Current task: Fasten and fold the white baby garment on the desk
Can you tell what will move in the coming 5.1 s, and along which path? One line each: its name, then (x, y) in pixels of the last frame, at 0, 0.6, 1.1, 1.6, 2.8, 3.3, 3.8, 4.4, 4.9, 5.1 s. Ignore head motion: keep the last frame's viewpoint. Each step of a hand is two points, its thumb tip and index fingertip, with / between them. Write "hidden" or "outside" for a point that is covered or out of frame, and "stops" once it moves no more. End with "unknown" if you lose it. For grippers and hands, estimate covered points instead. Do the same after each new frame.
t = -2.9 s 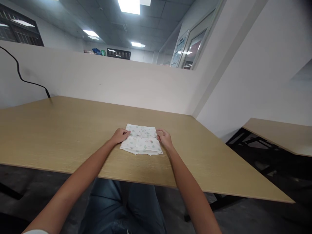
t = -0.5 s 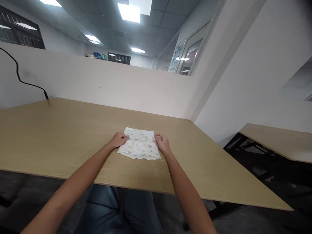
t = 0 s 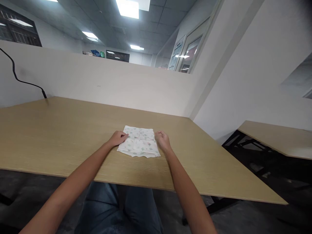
left hand: (129, 135)/(123, 141) (129, 135)/(123, 141) (129, 135)/(123, 141) (129, 135)/(123, 141) (129, 135)/(123, 141) (128, 133)/(127, 134) (130, 133)/(131, 130) (130, 133)/(128, 128) (129, 130)/(128, 130) (128, 128)/(127, 129)

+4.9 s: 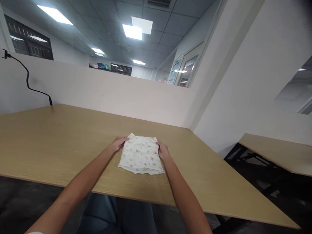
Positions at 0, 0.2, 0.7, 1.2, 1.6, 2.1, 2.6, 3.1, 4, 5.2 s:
white patterned baby garment: (141, 155) (141, 153) (138, 161) (138, 162) (143, 139) (140, 149) stops
left hand: (130, 140)/(130, 139) (130, 137)/(129, 138) (124, 130)/(123, 141) (127, 156)/(126, 152) (126, 142)/(129, 142) (130, 149)/(126, 150) (130, 149)/(131, 150) stops
right hand: (156, 142)/(156, 142) (157, 141)/(157, 141) (173, 136)/(167, 142) (150, 156)/(151, 157) (154, 144)/(153, 143) (149, 151)/(151, 155) (149, 151)/(150, 154) (149, 152)/(148, 152) (149, 153)/(149, 156) (150, 154)/(149, 154)

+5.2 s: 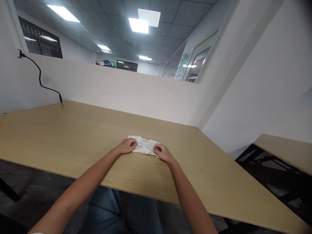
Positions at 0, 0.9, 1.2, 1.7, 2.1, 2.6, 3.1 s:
left hand: (134, 147)/(137, 146) (135, 146)/(137, 147) (136, 146)/(137, 147) (135, 146)/(137, 146) (135, 148)/(141, 144) (135, 151)/(143, 145) (140, 154)/(144, 148)

